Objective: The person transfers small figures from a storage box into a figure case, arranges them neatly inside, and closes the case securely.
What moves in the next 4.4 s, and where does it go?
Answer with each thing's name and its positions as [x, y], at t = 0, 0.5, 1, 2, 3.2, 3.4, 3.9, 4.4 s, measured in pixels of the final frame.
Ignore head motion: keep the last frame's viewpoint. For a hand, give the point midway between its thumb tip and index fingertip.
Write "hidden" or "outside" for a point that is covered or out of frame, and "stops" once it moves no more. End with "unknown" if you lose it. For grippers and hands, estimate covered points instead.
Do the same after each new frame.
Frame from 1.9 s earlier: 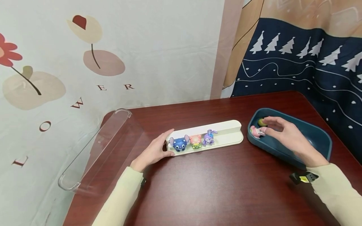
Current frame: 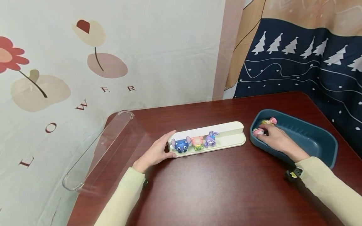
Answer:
pink figure with green and white top: [259, 132] [259, 131] [266, 125] [244, 131] [227, 137] stops
right hand: [254, 131] [255, 131] [262, 123] [238, 130] [220, 137] stops

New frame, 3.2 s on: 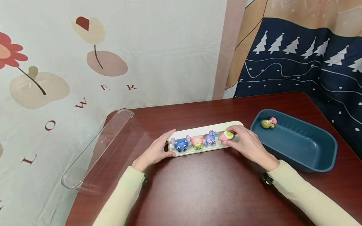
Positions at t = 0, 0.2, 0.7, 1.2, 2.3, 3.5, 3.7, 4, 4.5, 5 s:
right hand: [220, 137] [220, 137] [219, 136] [219, 138] [220, 137] [270, 115] [273, 110] [271, 109] [265, 119] [262, 123]

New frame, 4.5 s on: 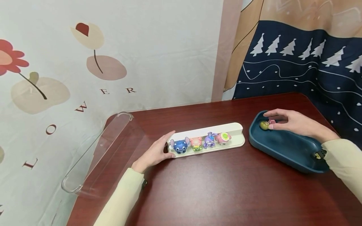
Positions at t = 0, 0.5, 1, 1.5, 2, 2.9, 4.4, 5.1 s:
olive-green and pink figure: [266, 125] [267, 125] [265, 129] [265, 128] [264, 126] [269, 122] [241, 139] [240, 140]
right hand: [263, 120] [261, 124] [261, 126] [259, 125] [259, 126] [263, 122] [236, 139] [234, 141]

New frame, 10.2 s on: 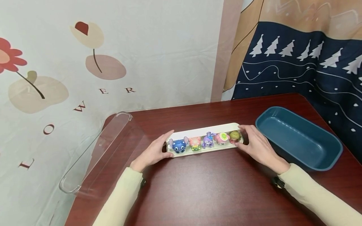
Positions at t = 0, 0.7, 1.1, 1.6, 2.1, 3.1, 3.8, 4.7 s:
clear plastic case cover: [105, 156] [105, 156] [105, 156] [105, 156] [105, 156] [103, 155] [105, 138] [148, 106]
left hand: [168, 143] [167, 142] [167, 142] [152, 145] [106, 149] [71, 173] [69, 159] [99, 125]
right hand: [233, 136] [238, 140] [240, 142] [243, 137] [242, 134] [241, 134] [240, 131] [235, 121]

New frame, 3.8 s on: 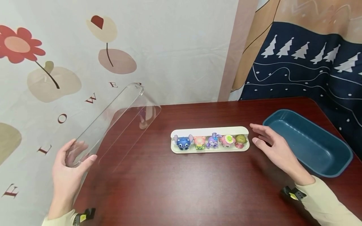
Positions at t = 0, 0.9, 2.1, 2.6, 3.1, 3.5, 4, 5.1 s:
clear plastic case cover: [114, 131] [156, 102] [208, 121] [211, 121] [211, 123] [210, 124] [211, 125] [210, 128]
left hand: [79, 149] [109, 117] [165, 117] [170, 117] [173, 116] [174, 116] [175, 117] [174, 123]
right hand: [247, 132] [242, 122] [246, 114] [246, 116] [245, 117] [244, 118] [243, 119] [242, 122]

